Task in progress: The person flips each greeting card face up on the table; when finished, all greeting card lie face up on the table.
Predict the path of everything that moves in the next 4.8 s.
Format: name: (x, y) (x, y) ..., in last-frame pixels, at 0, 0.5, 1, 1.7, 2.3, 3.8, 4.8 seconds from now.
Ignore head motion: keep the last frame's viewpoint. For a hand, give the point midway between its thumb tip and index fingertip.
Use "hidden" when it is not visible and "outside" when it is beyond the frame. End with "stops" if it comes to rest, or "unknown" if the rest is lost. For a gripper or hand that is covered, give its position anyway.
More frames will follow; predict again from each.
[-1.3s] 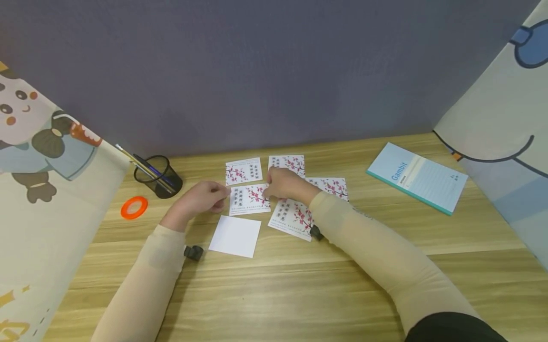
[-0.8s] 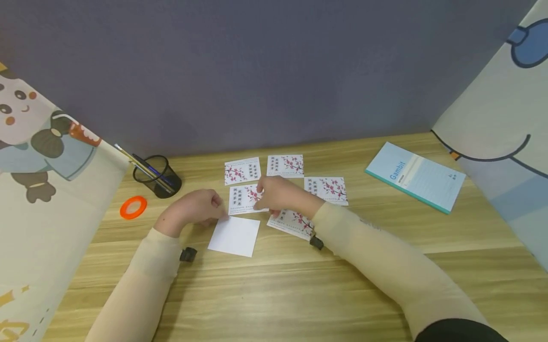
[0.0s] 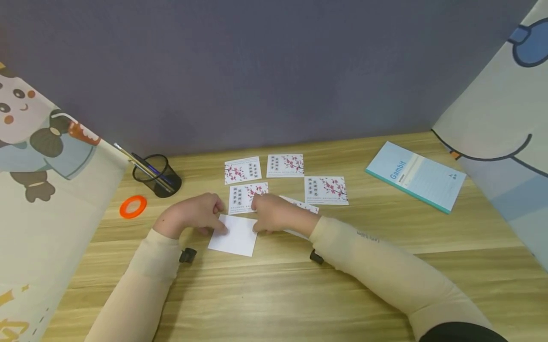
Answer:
white greeting card with plum blossom print: (234, 236) (233, 235) (232, 236) (232, 236) (232, 235) (237, 225) (238, 186)
left hand: (225, 223) (227, 227) (228, 230) (227, 229) (223, 226) (220, 216) (219, 189)
right hand: (256, 221) (255, 229) (253, 234) (253, 234) (251, 232) (251, 217) (257, 180)

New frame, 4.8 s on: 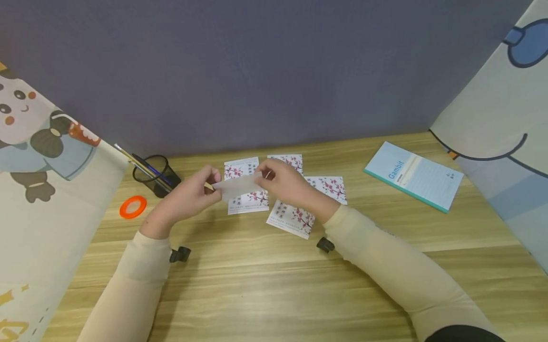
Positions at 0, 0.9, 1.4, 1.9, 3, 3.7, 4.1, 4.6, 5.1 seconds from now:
white greeting card with plum blossom print: (237, 186) (235, 166) (241, 172) (242, 180) (240, 180) (236, 190) (235, 208) (236, 229) (237, 236)
left hand: (219, 189) (213, 180) (219, 186) (221, 192) (216, 166) (219, 180) (223, 194) (224, 217) (223, 225)
right hand: (257, 180) (262, 160) (261, 167) (264, 175) (264, 176) (259, 185) (256, 205) (260, 224) (260, 228)

